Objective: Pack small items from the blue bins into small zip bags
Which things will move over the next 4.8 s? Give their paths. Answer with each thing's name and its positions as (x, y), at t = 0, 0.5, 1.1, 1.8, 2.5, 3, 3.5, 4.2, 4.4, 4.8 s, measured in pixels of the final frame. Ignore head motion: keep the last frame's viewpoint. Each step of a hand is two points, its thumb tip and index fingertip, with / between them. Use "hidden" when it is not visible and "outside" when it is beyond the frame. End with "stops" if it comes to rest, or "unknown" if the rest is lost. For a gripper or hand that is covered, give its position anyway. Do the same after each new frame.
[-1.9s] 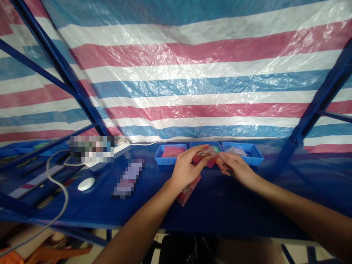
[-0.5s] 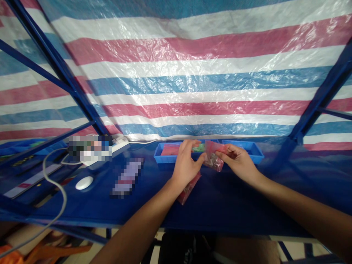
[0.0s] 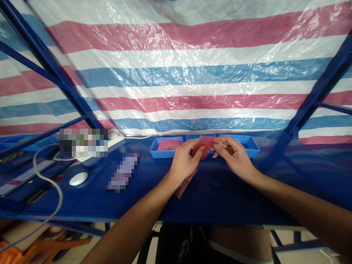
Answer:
pink zip bag: (205, 147) (205, 148) (172, 128) (173, 144) (164, 146) stops
pink zip bag: (185, 184) (185, 184) (185, 184) (185, 184) (185, 184) (202, 155) (204, 153) (205, 156) stops
left hand: (204, 148)/(204, 151) (206, 149)/(205, 144) (167, 129)/(170, 127) (178, 141)/(180, 142) (193, 147)/(195, 150) (204, 157)/(205, 154) (202, 153)/(202, 148) (203, 154)/(203, 154) (202, 154)/(202, 154) (203, 154)/(202, 151)
right hand: (216, 147)/(214, 143) (213, 150)/(214, 150) (212, 150)/(210, 147) (200, 186)/(189, 180) (199, 185)/(189, 181) (210, 155)/(209, 151) (211, 151)/(213, 144) (209, 153)/(209, 152) stops

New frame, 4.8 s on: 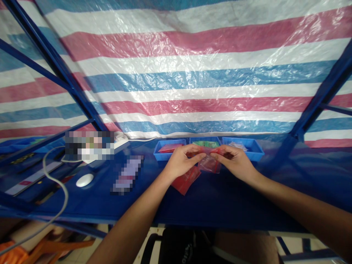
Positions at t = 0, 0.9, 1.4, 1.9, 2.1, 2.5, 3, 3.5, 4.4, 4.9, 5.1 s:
pink zip bag: (210, 161) (206, 153) (208, 159) (208, 151) (203, 148) (207, 154) (208, 154) (204, 154) (174, 143) (175, 146) (176, 147)
left hand: (207, 156)/(205, 153) (205, 152)/(205, 153) (206, 153)/(206, 149) (212, 160)/(211, 155) (203, 149)/(204, 148) (207, 153)/(207, 148) (206, 151)/(207, 147) (206, 152)/(200, 136) (173, 143)/(171, 139) (174, 148)/(173, 145) (174, 147)/(174, 147)
right hand: (213, 156)/(213, 156) (216, 157)/(212, 152) (212, 158)/(213, 157) (216, 155)/(212, 152) (217, 153)/(215, 148) (214, 156)/(215, 154) (214, 155)/(214, 155) (212, 158)/(214, 153) stops

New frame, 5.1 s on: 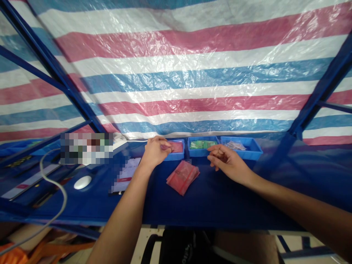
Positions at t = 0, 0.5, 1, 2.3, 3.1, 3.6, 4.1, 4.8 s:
pink zip bag: (174, 147) (167, 148) stops
pink zip bag: (183, 177) (183, 177) (183, 177) (183, 177) (199, 162) (199, 167) (206, 165) (210, 161)
left hand: (172, 148)/(173, 147) (180, 149)/(176, 157) (184, 153)/(179, 157) (186, 144)/(187, 149) (196, 157)/(198, 156) (191, 156)/(198, 155) (197, 154)/(202, 148) (203, 156)/(201, 149)
right hand: (210, 157)/(209, 152) (209, 158)/(208, 153) (208, 160)/(206, 157) (200, 192)/(187, 183) (211, 157)/(213, 155) (209, 160)/(207, 155) (210, 157)/(209, 153) (212, 155)/(212, 151)

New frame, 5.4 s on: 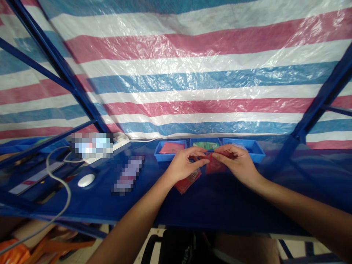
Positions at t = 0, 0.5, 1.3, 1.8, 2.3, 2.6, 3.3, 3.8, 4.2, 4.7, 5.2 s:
pink zip bag: (216, 163) (212, 162) (213, 159) (213, 160) (206, 158) (207, 161) (211, 157) (207, 156) (210, 157) (213, 154) (202, 145)
left hand: (210, 162)/(207, 152) (213, 162)/(212, 156) (205, 157)/(206, 145) (218, 170)/(217, 156) (206, 153)/(210, 153) (207, 154)/(211, 154) (217, 168)/(215, 161) (206, 152)/(208, 158) (213, 162)/(213, 158) (210, 159)/(206, 143) (203, 152)/(193, 141)
right hand: (214, 156)/(216, 153) (214, 155)/(216, 153) (218, 151)/(220, 151) (216, 154)/(219, 155) (217, 152)/(219, 144) (213, 158)/(213, 156) (215, 154)/(213, 156) (216, 153)/(220, 141) (216, 154)/(215, 153) (214, 157)/(215, 157) (214, 154)/(215, 158)

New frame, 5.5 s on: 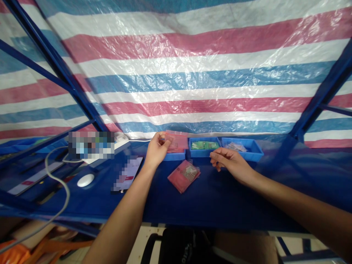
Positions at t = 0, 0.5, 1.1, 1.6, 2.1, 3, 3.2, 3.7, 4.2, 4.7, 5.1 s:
pink zip bag: (176, 142) (171, 147) stops
small clear packet of parts: (190, 172) (190, 172) (190, 172) (195, 173) (201, 174) (208, 161) (208, 158) stops
left hand: (173, 139)/(169, 135) (166, 146)/(163, 135) (191, 151)/(194, 147) (206, 162)/(209, 150) (202, 160)/(206, 148) (207, 162)/(209, 151) (208, 163)/(209, 152) (206, 163)/(209, 150) (208, 163)/(210, 154) (209, 163)/(209, 153) (208, 160)/(205, 148)
right hand: (212, 154)/(212, 159) (210, 159)/(210, 165) (204, 184)/(193, 171) (208, 182)/(198, 176) (209, 180)/(205, 177) (209, 163)/(213, 158) (209, 163)/(213, 158) (210, 163)/(212, 157) (210, 165)/(211, 158) (210, 162)/(212, 157) (209, 162)/(211, 158)

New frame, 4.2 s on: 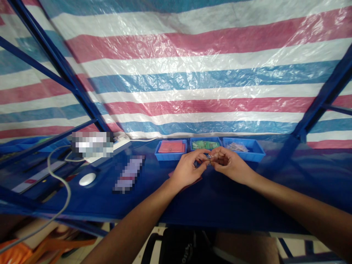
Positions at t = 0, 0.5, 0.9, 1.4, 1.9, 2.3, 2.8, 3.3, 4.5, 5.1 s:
small clear packet of parts: (210, 158) (210, 158) (208, 157) (210, 161) (210, 156) (244, 134) (237, 145) stops
left hand: (209, 163)/(211, 154) (210, 162)/(210, 153) (209, 160)/(206, 148) (210, 164)/(210, 151) (206, 158)/(206, 145) (206, 161)/(208, 157) (209, 169)/(208, 164) (211, 174)/(211, 167) (199, 167)/(209, 165) (200, 164)/(210, 160)
right hand: (211, 165)/(212, 158) (211, 162)/(213, 157) (210, 161)/(212, 158) (212, 166)/(210, 157) (215, 157)/(212, 156) (244, 135)/(239, 131) (235, 143)/(241, 145) (239, 137)/(245, 143) (209, 171)/(206, 170) (210, 170)/(208, 170)

